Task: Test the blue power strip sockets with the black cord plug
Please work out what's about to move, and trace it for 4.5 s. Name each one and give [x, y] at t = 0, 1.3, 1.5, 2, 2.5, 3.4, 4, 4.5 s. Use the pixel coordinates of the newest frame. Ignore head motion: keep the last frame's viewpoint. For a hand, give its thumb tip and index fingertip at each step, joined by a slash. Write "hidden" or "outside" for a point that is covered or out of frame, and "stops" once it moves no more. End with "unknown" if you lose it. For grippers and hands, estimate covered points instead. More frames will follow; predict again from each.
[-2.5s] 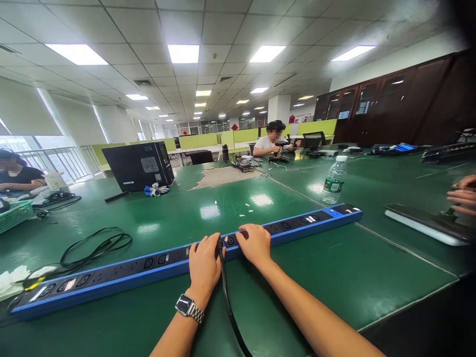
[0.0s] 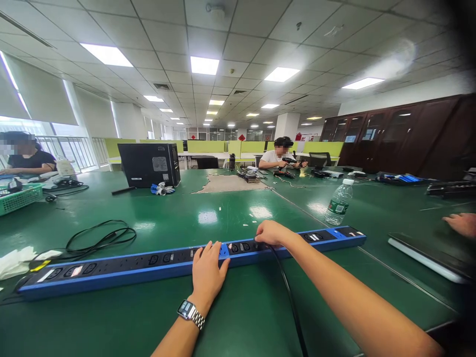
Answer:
black power cord with plug: [261, 241] [261, 243] [260, 243] [261, 243] [261, 243] [258, 242] [256, 234] [223, 250]
right hand: [259, 240]/[259, 244] [257, 245]/[257, 243] [257, 244]/[256, 244] [257, 243]/[256, 243] [254, 239]/[255, 241] [261, 241]/[258, 235] [262, 236]/[260, 231] [224, 253]/[223, 243]

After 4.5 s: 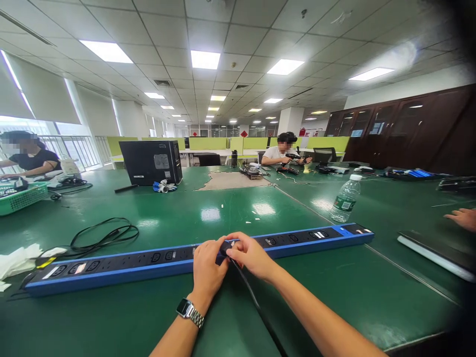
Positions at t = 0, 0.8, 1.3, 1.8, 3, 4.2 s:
left hand: [225, 254]/[226, 238] [218, 247]/[216, 233] [220, 246]/[219, 235] [222, 252]/[226, 234] [222, 253]/[227, 236] [220, 250]/[226, 238]
right hand: [226, 251]/[225, 241] [251, 243]/[248, 248] stops

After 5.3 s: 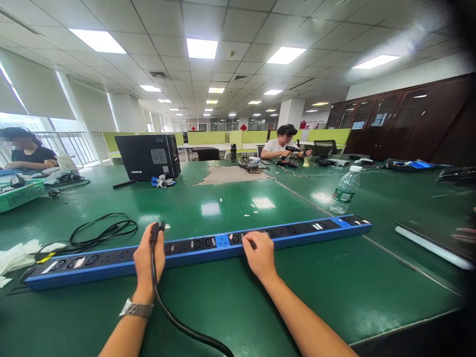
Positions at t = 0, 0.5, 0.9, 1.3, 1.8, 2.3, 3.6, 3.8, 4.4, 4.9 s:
black power cord with plug: [156, 230] [169, 236] [167, 238] [169, 242] [170, 242] [173, 244] [181, 245] [181, 245] [180, 246] [173, 237]
left hand: [164, 231]/[161, 223] [173, 238]/[170, 230] [174, 234]/[172, 231] [177, 239]/[174, 232] [180, 240]/[176, 230] [181, 241]/[178, 232] [187, 246]/[184, 233] [187, 246]/[183, 234] [185, 246]/[179, 233] [179, 237]/[166, 225]

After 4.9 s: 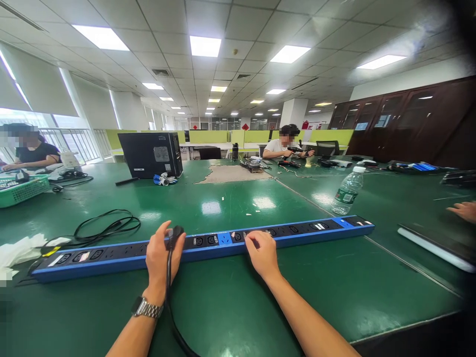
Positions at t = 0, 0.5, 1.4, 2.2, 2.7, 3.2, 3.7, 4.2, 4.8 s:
black power cord with plug: [176, 234] [193, 235] [220, 232] [226, 237] [225, 237] [224, 237] [230, 234] [236, 240] [241, 242]
left hand: [182, 234]/[168, 222] [198, 237]/[194, 227] [225, 232]/[222, 226] [228, 239]/[226, 230] [222, 240]/[221, 228] [222, 239]/[220, 229] [224, 239]/[227, 226] [233, 247]/[237, 234] [238, 248]/[241, 237]
right hand: [248, 238]/[245, 243] [248, 237]/[245, 243] [249, 237]/[246, 242] [248, 237]/[245, 243] [248, 237]/[245, 242] [248, 237]/[246, 242] [242, 239]/[238, 256] [243, 235]/[241, 247] [242, 240]/[241, 246]

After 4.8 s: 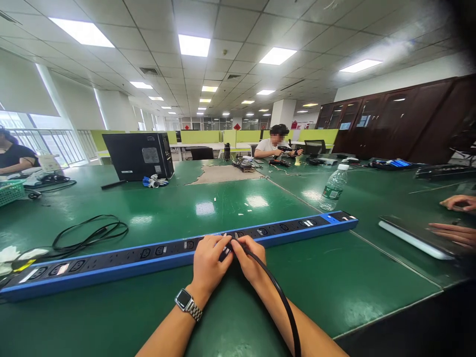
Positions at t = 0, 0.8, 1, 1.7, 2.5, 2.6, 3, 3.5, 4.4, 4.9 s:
black power cord with plug: [232, 243] [256, 230] [256, 230] [255, 232] [263, 227] [263, 227] [245, 233] [223, 236] [216, 238] [190, 229]
left hand: [229, 250]/[232, 238] [224, 246]/[227, 237] [224, 246]/[226, 237] [223, 247]/[225, 237] [222, 247]/[224, 238] [222, 247]/[224, 238] [214, 240]/[216, 232] [196, 234]/[198, 227] [217, 245]/[215, 229] [196, 228]/[181, 218]
right hand: [233, 241]/[233, 247] [256, 227]/[257, 230] [254, 227]/[257, 231] [252, 232]/[255, 235] [258, 224]/[260, 225] [258, 224]/[260, 225] [241, 227]/[240, 234] [216, 230]/[221, 239] [226, 243]/[228, 235] [226, 249]/[226, 238]

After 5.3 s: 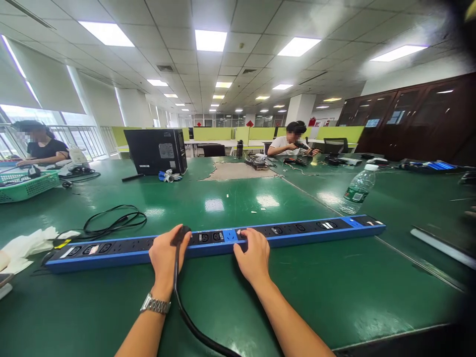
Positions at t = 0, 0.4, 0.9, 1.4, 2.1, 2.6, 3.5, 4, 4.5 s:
black power cord with plug: [182, 233] [185, 237] [188, 238] [188, 239] [195, 235] [227, 233] [233, 235] [231, 233] [270, 224]
left hand: [188, 233]/[182, 228] [190, 236]/[180, 226] [193, 238]/[185, 231] [193, 239]/[183, 227] [203, 234]/[191, 225] [232, 233]/[227, 225] [220, 239]/[222, 227] [222, 238]/[223, 229] [229, 244]/[223, 229]
right hand: [240, 244]/[241, 234] [240, 243]/[241, 233] [240, 244]/[241, 234] [240, 244]/[240, 234] [239, 243]/[239, 234] [245, 243]/[242, 234] [230, 235]/[234, 228] [229, 230]/[232, 228] [262, 216]/[266, 221]

